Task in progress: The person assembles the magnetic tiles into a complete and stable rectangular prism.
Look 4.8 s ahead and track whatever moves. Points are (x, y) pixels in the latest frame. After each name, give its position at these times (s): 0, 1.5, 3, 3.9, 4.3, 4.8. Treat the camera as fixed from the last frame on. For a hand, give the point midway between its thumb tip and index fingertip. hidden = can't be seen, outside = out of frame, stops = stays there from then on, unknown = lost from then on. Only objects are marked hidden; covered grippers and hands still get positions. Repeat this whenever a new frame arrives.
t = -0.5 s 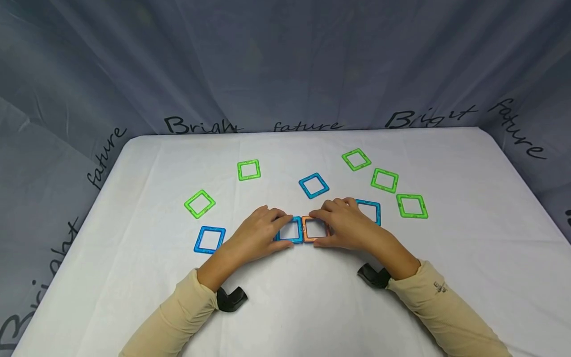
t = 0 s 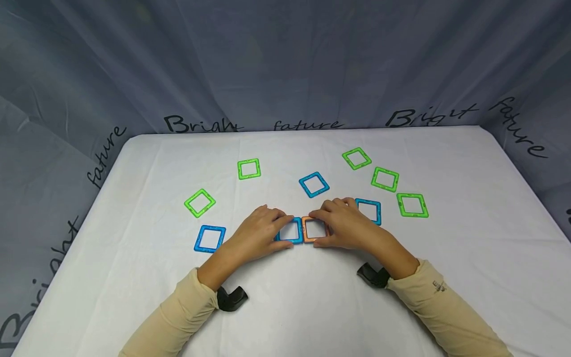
blue square magnetic tile: (210, 239) (210, 239) (208, 239) (226, 237) (246, 232) (264, 228)
left hand: (300, 232) (293, 234) (221, 238) (240, 236) (261, 231) (279, 228)

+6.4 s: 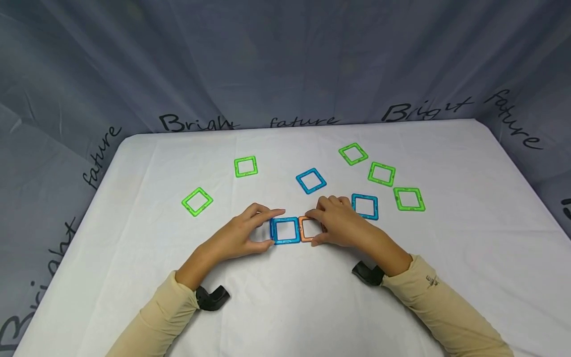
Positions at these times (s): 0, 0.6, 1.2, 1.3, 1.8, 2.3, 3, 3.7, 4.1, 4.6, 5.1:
blue square magnetic tile: (286, 230) (286, 230) (286, 231) (286, 232) (274, 242) (259, 257) (249, 258) stops
orange square magnetic tile: (313, 228) (313, 228) (312, 229) (312, 230) (301, 239) (285, 255) (276, 257) stops
blue square magnetic tile: (272, 230) (270, 226) (270, 227) (271, 228) (258, 237) (243, 252) (235, 256) stops
green square magnetic tile: (197, 201) (197, 201) (197, 201) (197, 201) (197, 201) (197, 201) (197, 201) (197, 201) (198, 200) (220, 205) (244, 216)
left hand: (286, 228) (279, 222) (279, 227) (279, 227) (268, 236) (253, 250) (246, 254) stops
right hand: (315, 230) (316, 230) (315, 231) (315, 231) (305, 241) (291, 255) (257, 204) (207, 196) (207, 198) (228, 205) (252, 218)

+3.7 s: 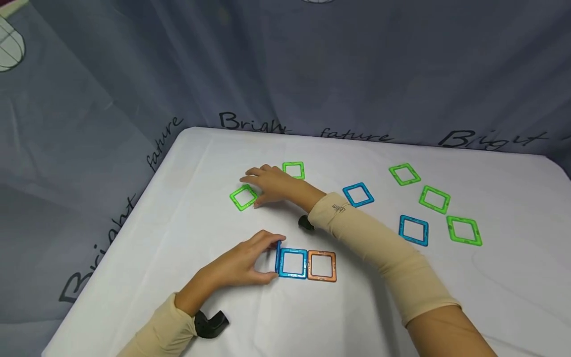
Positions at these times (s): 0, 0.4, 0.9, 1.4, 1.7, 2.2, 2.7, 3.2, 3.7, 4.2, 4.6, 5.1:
green square magnetic tile: (244, 197) (245, 196) (266, 204) (289, 218) (297, 221) (300, 226) (301, 224) (302, 222) (302, 223) (298, 229) (296, 233) (293, 238)
right hand: (254, 193) (253, 196) (273, 205) (295, 221) (303, 225) (307, 229) (309, 226) (310, 224) (310, 224) (307, 230) (304, 233) (301, 236)

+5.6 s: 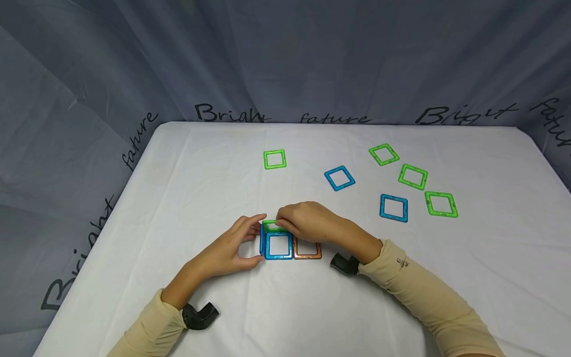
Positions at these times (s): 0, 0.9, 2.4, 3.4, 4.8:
right hand: (284, 225) (285, 227) (284, 225) (271, 166) (279, 160)

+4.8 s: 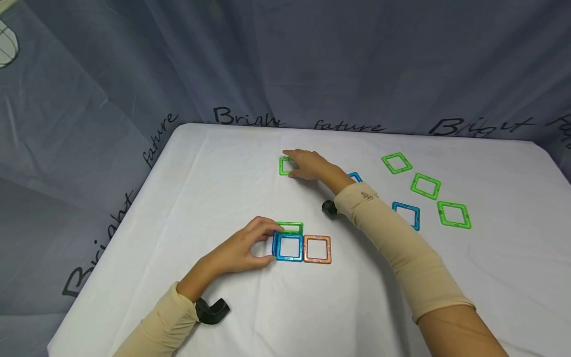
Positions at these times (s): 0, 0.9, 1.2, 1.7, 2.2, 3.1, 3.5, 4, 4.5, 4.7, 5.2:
green square magnetic tile: (290, 167) (296, 185) (299, 189) (304, 196) (296, 215) (289, 237) stops
right hand: (292, 164) (298, 183) unknown

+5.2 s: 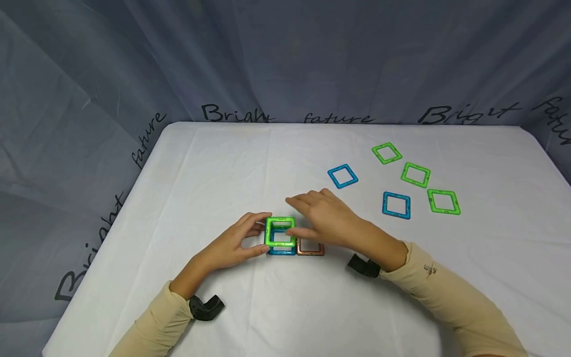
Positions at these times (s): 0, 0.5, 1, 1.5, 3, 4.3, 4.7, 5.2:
blue square magnetic tile: (343, 177) (343, 177) (342, 176) (341, 175) (332, 181) (321, 214) (318, 233) (310, 250)
right hand: (295, 217) (330, 179) (349, 172) (351, 174) (341, 172) (328, 205) (323, 224) (314, 239)

